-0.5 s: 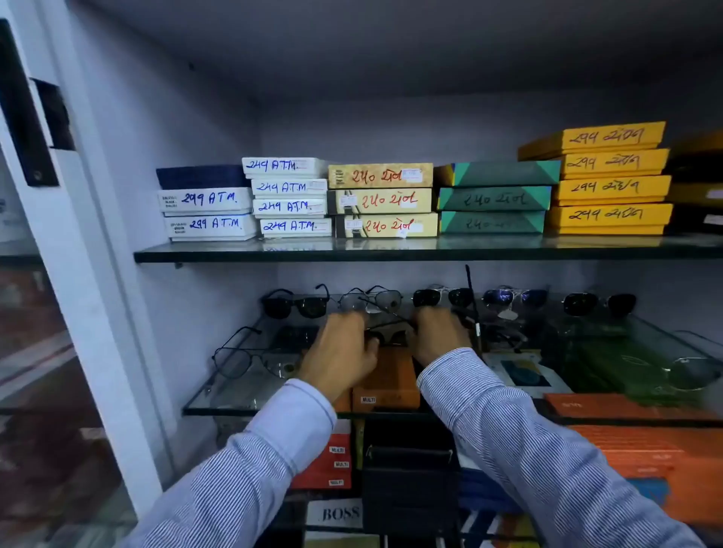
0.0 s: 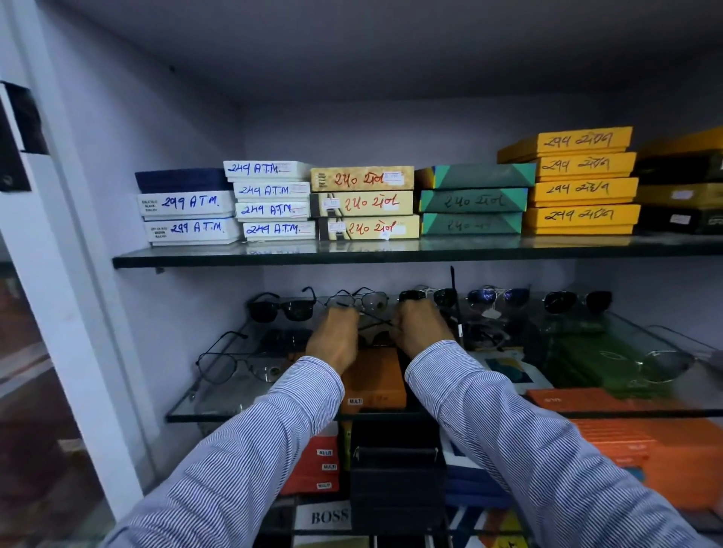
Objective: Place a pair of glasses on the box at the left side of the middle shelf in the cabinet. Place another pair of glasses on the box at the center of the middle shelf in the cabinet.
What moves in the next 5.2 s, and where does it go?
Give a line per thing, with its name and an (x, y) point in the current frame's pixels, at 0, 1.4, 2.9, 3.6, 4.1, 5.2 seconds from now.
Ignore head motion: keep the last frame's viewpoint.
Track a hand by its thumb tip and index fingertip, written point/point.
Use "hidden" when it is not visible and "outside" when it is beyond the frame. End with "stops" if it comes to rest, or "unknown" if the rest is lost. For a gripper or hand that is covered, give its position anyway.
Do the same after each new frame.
dark aviator sunglasses: (378, 336) (345, 365) hidden hidden (403, 363) (403, 363)
brown-tinted sunglasses: (472, 334) hidden (437, 333) (466, 340) (458, 352) (448, 359)
left hand: (345, 337)/(354, 323) (328, 337)/(312, 328) (423, 321)/(419, 298) (429, 325)/(427, 321) (411, 330)/(401, 317) (412, 334)/(404, 324)
right hand: (400, 328)/(398, 324) (391, 335)/(401, 343) (459, 325)/(461, 329) (505, 315)/(512, 317) (504, 331)/(516, 333) (490, 337)/(500, 334)

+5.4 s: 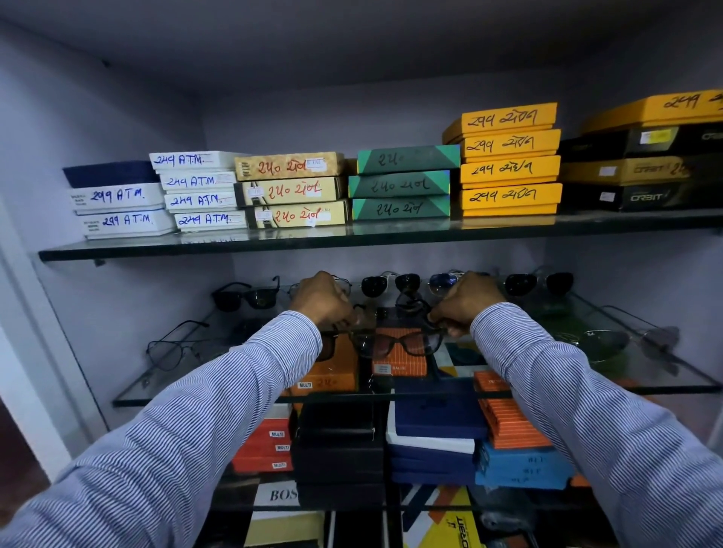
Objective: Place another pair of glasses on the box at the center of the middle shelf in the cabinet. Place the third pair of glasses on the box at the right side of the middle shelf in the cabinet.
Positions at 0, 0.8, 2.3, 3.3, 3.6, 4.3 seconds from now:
clear-framed glasses with black arms: hidden hidden (439, 287) (482, 292) (487, 301) (499, 326)
left hand: (357, 320)/(349, 310) (367, 309)/(357, 307) (420, 254)/(414, 260) (447, 270)/(438, 282) (443, 268)/(428, 282) (461, 304)/(446, 305)
right hand: (430, 319)/(443, 318) (443, 302)/(455, 295) (473, 291)/(474, 284) (524, 277)/(526, 279) (533, 276)/(542, 287) (537, 309)/(551, 298)

